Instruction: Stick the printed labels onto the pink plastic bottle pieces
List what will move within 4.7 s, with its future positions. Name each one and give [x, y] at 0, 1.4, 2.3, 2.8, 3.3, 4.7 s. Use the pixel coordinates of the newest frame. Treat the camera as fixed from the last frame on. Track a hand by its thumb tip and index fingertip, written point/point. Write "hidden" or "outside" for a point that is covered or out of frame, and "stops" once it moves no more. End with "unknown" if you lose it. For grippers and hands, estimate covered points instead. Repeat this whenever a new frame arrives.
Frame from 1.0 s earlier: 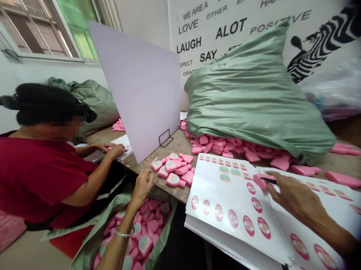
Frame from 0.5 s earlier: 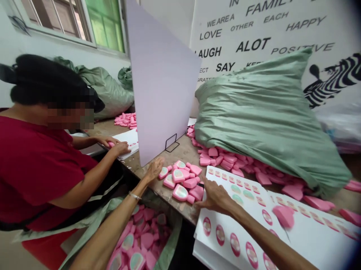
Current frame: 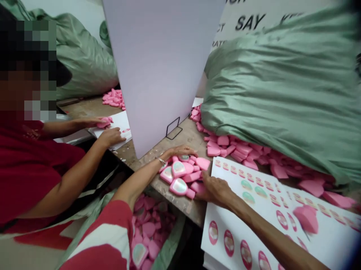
black tweezers: hidden hidden outside [330, 223] outside [284, 211]
bunch of labeled pink bottles: [184, 175] [134, 244] hidden hidden hidden hidden
pink plastic bottle: [306, 218] [306, 218] [306, 218] [306, 211] outside [271, 205]
left hand: [197, 153]/[198, 154] [130, 202]/[127, 195] unknown

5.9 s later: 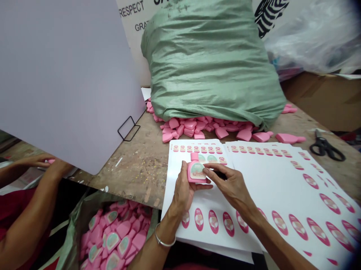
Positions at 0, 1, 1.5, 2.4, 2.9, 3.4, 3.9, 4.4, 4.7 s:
black tweezers: [219, 174] [220, 163] [208, 135] [225, 156] [208, 154] [210, 155] stops
pink plastic bottle: [196, 170] [197, 169] [160, 165] [161, 158] stops
pink plastic bottle: hidden hidden [200, 134] [185, 149] [193, 159] stops
green printed label: [197, 170] [197, 168] [163, 166] hidden hidden hidden hidden hidden hidden
left hand: [184, 161]/[201, 163] [206, 174]/[203, 165] [164, 170]/[163, 162] [193, 145]/[191, 145] [201, 153]/[197, 155] [200, 154]/[197, 155] [200, 153]/[196, 157] stops
right hand: [205, 170]/[203, 168] [204, 170]/[211, 153] [200, 139]/[208, 136] [221, 155]/[220, 160] [208, 153]/[209, 156] [209, 153]/[210, 157] [210, 154]/[210, 157] [205, 155]/[210, 157] [206, 154]/[211, 156]

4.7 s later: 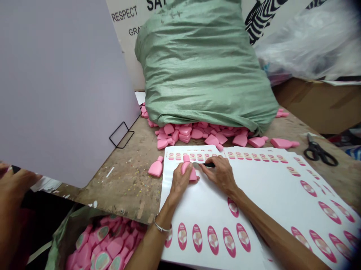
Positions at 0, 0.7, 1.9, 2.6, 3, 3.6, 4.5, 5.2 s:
black tweezers: [208, 165] [211, 179] [210, 178] [217, 172] [218, 163] [237, 151] [217, 166] [217, 166]
pink plastic bottle: [188, 170] [190, 174] [191, 175] [189, 178] [180, 196] [137, 178] [141, 178] [141, 178]
pink plastic bottle: hidden hidden hidden hidden hidden [218, 155] [204, 171] [203, 172]
green printed label: [196, 166] [191, 179] [191, 181] [188, 184] [179, 201] [160, 189] [144, 179] [144, 179]
left hand: [194, 162]/[192, 166] [176, 163]/[192, 166] [182, 165]/[201, 174] [197, 185]/[198, 177] [184, 202]/[184, 187] [167, 178]/[160, 161] [211, 166]/[207, 167] [208, 166]/[206, 168]
right hand: [202, 163]/[208, 165] [198, 175]/[196, 175] [199, 177]/[199, 177] [203, 175]/[208, 163] [206, 163]/[209, 161] [230, 160]/[228, 157] [217, 164]/[217, 167] [214, 166]/[218, 167]

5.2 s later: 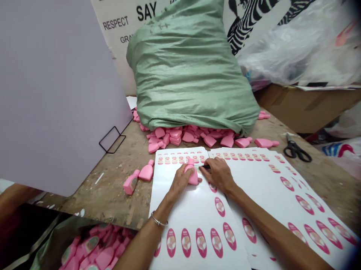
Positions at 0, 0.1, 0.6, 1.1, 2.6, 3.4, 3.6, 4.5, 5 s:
black tweezers: [205, 167] [208, 165] [207, 163] [205, 163] [204, 173] [197, 168] [204, 164] [218, 143] [203, 166]
pink plastic bottle: [191, 173] [192, 174] [191, 173] [191, 172] [186, 180] [186, 183] [183, 186] [145, 181] [131, 186]
pink plastic bottle: hidden hidden hidden hidden hidden hidden hidden [211, 138] [193, 162]
green printed label: [198, 170] [198, 168] [198, 168] [197, 166] [187, 181] [185, 184] [181, 188] [150, 184] [131, 186]
left hand: [196, 167]/[194, 169] [195, 167]/[194, 168] [195, 167]/[194, 166] [195, 166]/[194, 165] [178, 163]/[195, 169] [198, 188]/[197, 172] [192, 190]/[193, 175] [151, 178]/[148, 174] [183, 171]/[180, 165]
right hand: [202, 167]/[206, 168] [203, 165]/[206, 166] [204, 164]/[205, 166] [199, 163]/[204, 165] [195, 173]/[192, 171] [185, 175]/[189, 160] [193, 163]/[194, 161] [209, 148]/[214, 143] [194, 171]/[201, 163]

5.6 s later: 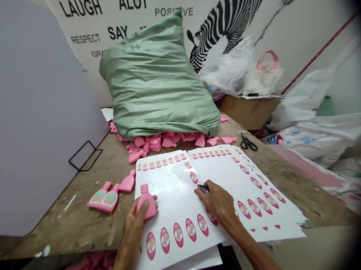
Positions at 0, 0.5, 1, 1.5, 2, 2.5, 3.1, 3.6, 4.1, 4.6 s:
black tweezers: [203, 187] [281, 184] [270, 178] [197, 194] [199, 194] [198, 198] [201, 203] [196, 204] [197, 192] [174, 163]
pink plastic bottle: [147, 204] [151, 206] [148, 204] [179, 207] [180, 205] [179, 205] [175, 205] [174, 205] [173, 206] [128, 212]
green printed label: hidden [190, 202] [190, 202] [190, 202] [190, 202] [189, 201] [182, 205] [176, 208] [173, 207] [132, 213]
white sticker sheet: [174, 201] [243, 187] [232, 190] stops
left hand: [153, 198]/[153, 195] [155, 202]/[153, 199] [151, 198]/[153, 198] [182, 201]/[184, 200] [181, 199]/[184, 198] [181, 199]/[184, 200] [162, 196]/[178, 195] [162, 195]/[178, 194] [180, 208]/[180, 198] [134, 212]/[132, 204]
right hand: [201, 189]/[206, 193] [270, 180]/[272, 184] [257, 175]/[263, 174] [195, 193]/[196, 194] [196, 194]/[198, 196] [194, 198]/[197, 198] [190, 200]/[189, 197] [184, 203]/[182, 198] [184, 199]/[187, 185] [166, 166]/[167, 164]

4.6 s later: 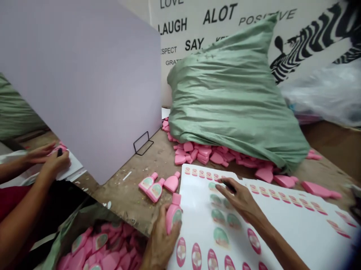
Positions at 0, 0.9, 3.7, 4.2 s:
black tweezers: [228, 185] [227, 236] [237, 250] [224, 226]
pink plastic bottle: [174, 214] [158, 200] stops
pink plastic bottle: hidden [210, 262] [213, 239] [213, 246]
green printed label: [177, 218] [157, 199] stops
green printed label: [221, 237] hidden [211, 238] [212, 248]
left hand: [180, 218]/[176, 208] [221, 262]/[226, 258] [211, 229]/[216, 225] [228, 264]/[226, 241]
right hand: [217, 184]/[218, 182] [229, 255]/[213, 236] [223, 243]/[220, 231] [208, 235]/[208, 210]

